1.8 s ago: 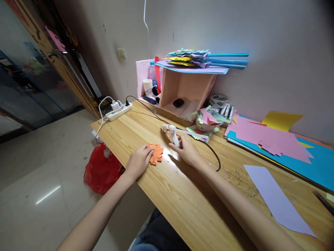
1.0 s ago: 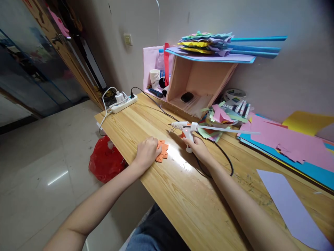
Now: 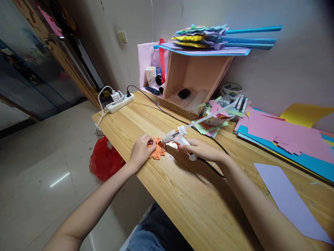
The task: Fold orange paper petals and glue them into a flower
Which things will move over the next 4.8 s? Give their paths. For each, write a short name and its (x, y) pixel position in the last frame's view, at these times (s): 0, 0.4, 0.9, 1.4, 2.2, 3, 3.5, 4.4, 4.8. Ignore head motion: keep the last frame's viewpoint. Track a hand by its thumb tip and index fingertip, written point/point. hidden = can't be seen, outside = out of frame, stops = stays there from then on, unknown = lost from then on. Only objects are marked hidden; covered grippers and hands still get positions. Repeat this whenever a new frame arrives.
white hot glue gun: (177, 137) (178, 136) (179, 135) (178, 134) (180, 134) (180, 135) (181, 134) (188, 125) (177, 123)
right hand: (181, 147)/(180, 152) (181, 146)/(184, 152) (182, 143)/(186, 151) (179, 141)/(184, 150) (180, 141)/(179, 149) (182, 142)/(185, 150) (182, 141)/(182, 148) (186, 132)/(185, 140) (175, 134)/(175, 135)

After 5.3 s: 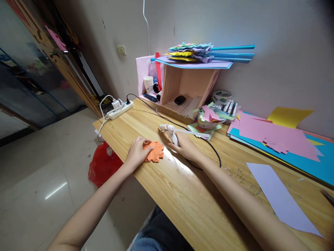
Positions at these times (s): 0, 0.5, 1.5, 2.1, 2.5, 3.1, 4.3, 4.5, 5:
orange paper flower: (154, 151) (156, 156) (159, 152) (161, 152) (162, 151) (161, 153) (161, 149) (161, 149) (162, 152)
white hot glue gun: (170, 132) (169, 132) (190, 132) (183, 140) (181, 141) (172, 141) (186, 135) stops
left hand: (153, 147)/(151, 144) (157, 152)/(151, 146) (157, 152)/(156, 148) (158, 151)/(155, 154) (157, 149)/(155, 153) (156, 148)/(155, 153) (157, 146)/(155, 146) (156, 147)/(154, 144) (159, 151)/(151, 152)
right hand: (170, 144)/(171, 138) (170, 142)/(169, 141) (193, 147)/(191, 148) (189, 154)/(192, 157) (183, 153)/(188, 160) (173, 151)/(174, 157) (184, 144)/(186, 151) (185, 143)/(187, 148) (185, 145)/(190, 151)

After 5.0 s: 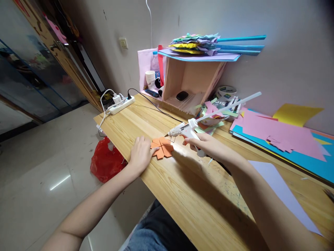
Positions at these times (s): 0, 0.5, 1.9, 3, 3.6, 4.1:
white hot glue gun: (187, 130) (183, 134) (183, 134) (184, 133) (174, 136) (174, 136)
right hand: (186, 140)/(190, 147) (182, 146)/(188, 152) (182, 147)/(189, 152) (182, 144)/(189, 151) (172, 143)/(176, 152) (172, 144)/(178, 154)

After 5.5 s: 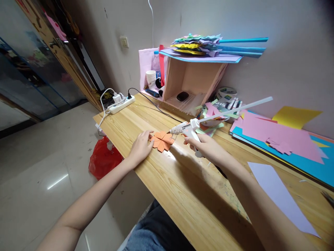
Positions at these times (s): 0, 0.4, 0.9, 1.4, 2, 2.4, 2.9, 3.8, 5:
orange paper flower: (162, 141) (169, 143) (172, 144) (174, 148) (174, 147) (174, 147) (175, 146) (179, 152) (179, 151)
white hot glue gun: (189, 129) (193, 126) (194, 129) (187, 136) (189, 135) (190, 135) (197, 131) (205, 128) (192, 138)
left hand: (153, 141)/(155, 135) (168, 156)/(169, 154) (166, 143)/(163, 146) (166, 144)/(165, 148) (167, 144)/(165, 148) (168, 145)/(165, 148) (170, 147)/(173, 146) (173, 152)/(172, 154) (172, 145)/(171, 150)
right hand: (186, 139)/(186, 146) (189, 136)/(190, 143) (191, 140)/(195, 148) (186, 145)/(193, 154) (187, 142)/(194, 154) (189, 144)/(193, 153) (196, 141)/(200, 149) (202, 137)/(206, 146) (193, 147)/(195, 152)

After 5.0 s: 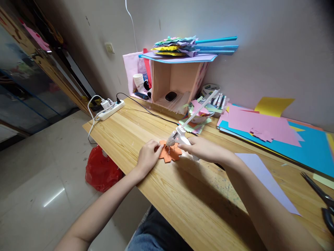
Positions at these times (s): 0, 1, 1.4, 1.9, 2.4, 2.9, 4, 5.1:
orange paper flower: (170, 151) (171, 150) (169, 151) (171, 147) (175, 130) (175, 135) (177, 136) (174, 133)
white hot glue gun: (179, 137) (200, 126) (213, 146) (215, 150) (205, 136) (201, 139) stops
left hand: (163, 146)/(162, 151) (163, 151)/(167, 149) (160, 146)/(162, 143) (169, 146)/(167, 144) (173, 123)/(171, 128) (175, 129)/(174, 133) (176, 130)/(173, 134) (172, 127)/(170, 132)
right hand: (180, 146)/(184, 151) (197, 136)/(198, 143) (209, 155)/(209, 164) (213, 160)/(213, 175) (206, 142)/(196, 150) (201, 145)/(198, 158) (202, 144)/(196, 154) (202, 144)/(199, 156)

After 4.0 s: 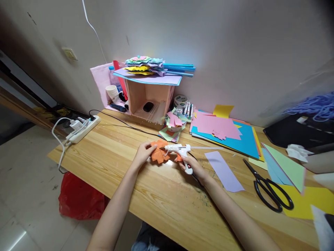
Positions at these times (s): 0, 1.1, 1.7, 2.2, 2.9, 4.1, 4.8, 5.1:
orange paper flower: (160, 151) (157, 148) (155, 142) (159, 148) (159, 149) (175, 173) (227, 172) (213, 164)
white hot glue gun: (182, 151) (182, 151) (192, 148) (186, 151) (179, 154) (141, 141) stops
left hand: (158, 146)/(156, 149) (155, 144)/(153, 147) (149, 147)/(151, 144) (150, 145)/(155, 143) (157, 148)/(156, 143) (166, 178)/(173, 181) (234, 173)/(225, 168) (220, 165)/(213, 160)
right hand: (181, 156)/(177, 164) (181, 156)/(181, 166) (194, 151)/(186, 156) unknown

